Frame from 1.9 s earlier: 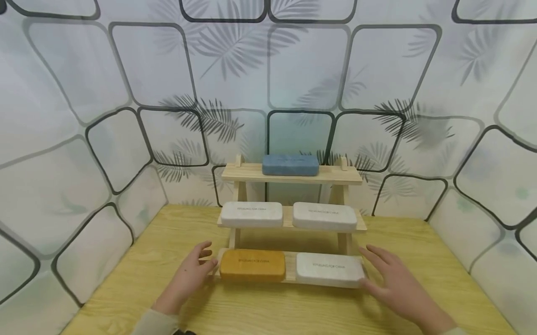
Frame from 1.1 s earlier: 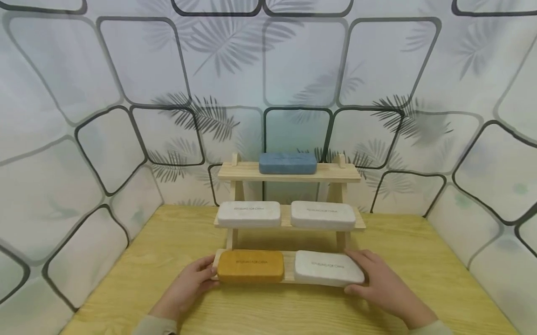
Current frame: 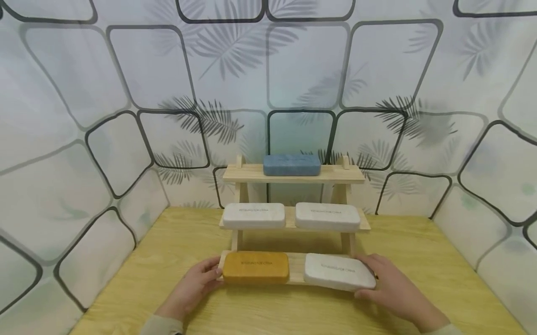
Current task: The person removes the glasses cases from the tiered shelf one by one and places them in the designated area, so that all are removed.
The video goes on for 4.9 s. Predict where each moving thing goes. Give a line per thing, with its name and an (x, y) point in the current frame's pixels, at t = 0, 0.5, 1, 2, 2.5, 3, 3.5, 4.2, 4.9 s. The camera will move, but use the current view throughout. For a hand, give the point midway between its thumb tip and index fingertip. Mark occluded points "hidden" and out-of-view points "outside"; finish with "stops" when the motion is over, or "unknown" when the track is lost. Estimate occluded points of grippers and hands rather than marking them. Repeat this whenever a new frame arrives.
white glasses case: (339, 272) (368, 270) (398, 261) (398, 227) (390, 224) stops
right hand: (352, 272) (380, 269) (411, 260) (409, 230) (406, 224) (404, 226) (405, 223) (407, 219) (372, 233)

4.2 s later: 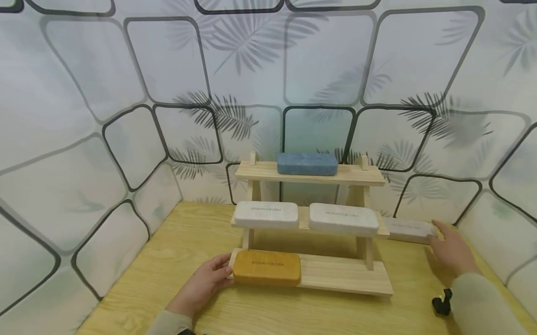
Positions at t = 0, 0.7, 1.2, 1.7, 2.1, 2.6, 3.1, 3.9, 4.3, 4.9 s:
orange glasses case: (267, 267) (267, 267) (267, 267) (267, 267) (267, 267) (267, 267) (267, 267) (273, 268) (287, 271) (338, 271)
right hand: (430, 225) (392, 239) (357, 255) (315, 264) (299, 264) (291, 263) (285, 266) (288, 269) (302, 269) (355, 269)

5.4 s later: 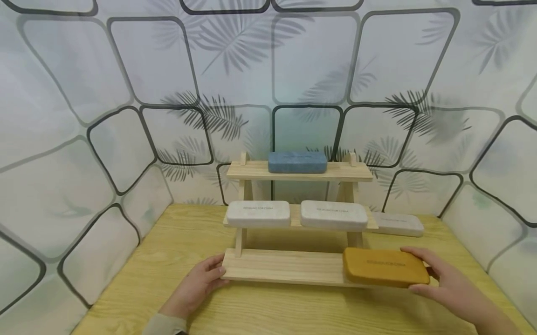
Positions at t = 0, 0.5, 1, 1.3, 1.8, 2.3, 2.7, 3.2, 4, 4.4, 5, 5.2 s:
orange glasses case: (385, 267) (417, 253) (408, 241) (404, 242) (403, 238) (403, 236) (402, 236) (400, 237) (406, 239) stops
right hand: (402, 261) (433, 251) (421, 241) (418, 241) (419, 235) (419, 234) (418, 235) (419, 231) (384, 214) (367, 214) (356, 214) (354, 214)

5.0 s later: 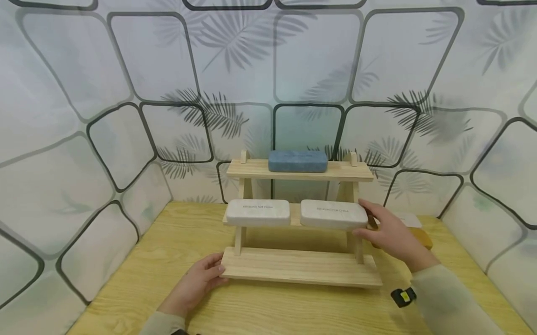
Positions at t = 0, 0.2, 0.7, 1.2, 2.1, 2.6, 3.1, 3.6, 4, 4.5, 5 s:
white glasses case: (334, 215) (333, 214) (333, 214) (339, 218) (415, 231) (419, 250) (413, 259) (410, 255) (409, 255) (409, 261) (409, 261)
right hand: (356, 214) (354, 214) (351, 215) (357, 219) (435, 234) (441, 252) (432, 255) (431, 250) (429, 252) (436, 247) (406, 237)

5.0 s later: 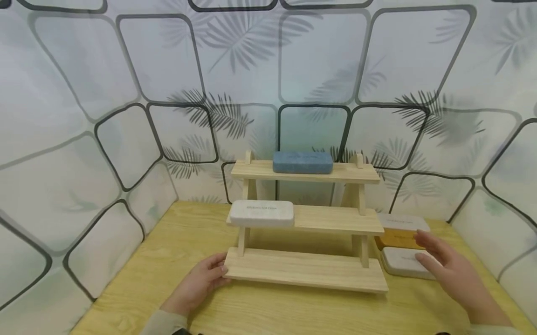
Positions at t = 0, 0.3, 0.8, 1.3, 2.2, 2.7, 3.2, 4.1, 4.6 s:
white glasses case: (262, 213) (262, 213) (262, 213) (262, 213) (262, 213) (262, 213) (262, 213) (268, 219) (276, 223)
right hand: (414, 241) (383, 235) (342, 228) (312, 218) (287, 209) (283, 210) (281, 212) (285, 220) (295, 223)

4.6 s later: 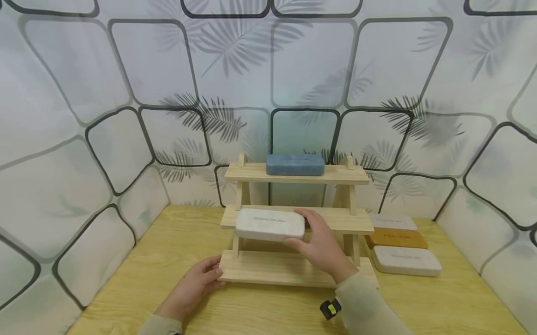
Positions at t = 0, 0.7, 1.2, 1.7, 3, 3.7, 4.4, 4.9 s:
white glasses case: (270, 224) (299, 226) (333, 230) (378, 241) (421, 279) (419, 283) stops
right hand: (288, 224) (319, 225) (355, 230) (398, 244) (440, 276) (437, 279) (437, 284) (436, 284)

